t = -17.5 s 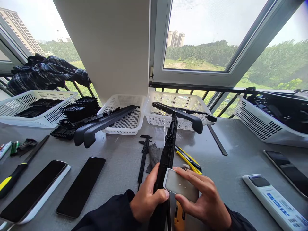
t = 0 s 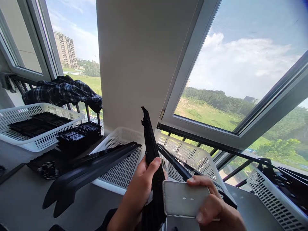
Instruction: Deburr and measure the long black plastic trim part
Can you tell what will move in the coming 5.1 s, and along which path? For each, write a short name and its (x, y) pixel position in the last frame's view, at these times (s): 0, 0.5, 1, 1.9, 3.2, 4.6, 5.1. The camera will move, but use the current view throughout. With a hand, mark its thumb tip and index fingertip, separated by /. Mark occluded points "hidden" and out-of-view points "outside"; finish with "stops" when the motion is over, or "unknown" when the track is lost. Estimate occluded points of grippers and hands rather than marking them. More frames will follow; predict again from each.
long black plastic trim part: (153, 160) (156, 162) (149, 153) (141, 154) (137, 154) (109, 206) (113, 189)
white and grey sanding sponge block: (187, 200) (187, 203) (181, 197) (185, 195) (182, 205) (199, 186) (201, 190)
left hand: (161, 154)/(161, 165) (165, 156)/(165, 167) (161, 165)/(161, 157) (159, 170)/(156, 157) (152, 152)/(152, 158) (156, 162)/(170, 161) (166, 161)/(180, 163)
right hand: (200, 213)/(207, 226) (197, 209)/(195, 206) (180, 201)/(182, 188) (185, 195)/(184, 183) (181, 204)/(179, 190) (192, 184)/(208, 167) (196, 190)/(211, 168)

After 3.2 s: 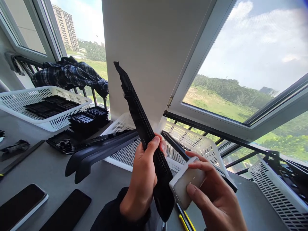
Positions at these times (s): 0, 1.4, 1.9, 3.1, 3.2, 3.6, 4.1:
long black plastic trim part: (147, 136) (125, 177) (128, 163) (168, 139) (166, 140) (161, 137) (161, 135)
white and grey sanding sponge block: (188, 183) (207, 167) (208, 171) (181, 222) (179, 221) (185, 203) (197, 190)
left hand: (161, 134)/(161, 140) (168, 143)/(181, 144) (179, 143)/(192, 145) (184, 148)/(180, 173) (182, 146)/(178, 171) (179, 142)/(175, 165) (179, 141)/(177, 166)
right hand: (187, 182)/(186, 171) (200, 165)/(218, 152) (204, 171)/(221, 152) (175, 219)/(180, 174) (174, 216)/(178, 176) (180, 197)/(185, 170) (192, 181)/(200, 162)

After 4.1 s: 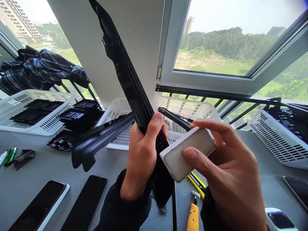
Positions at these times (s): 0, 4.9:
white and grey sanding sponge block: (188, 153) (217, 139)
right hand: (181, 146)/(190, 126) (219, 130)/(214, 136)

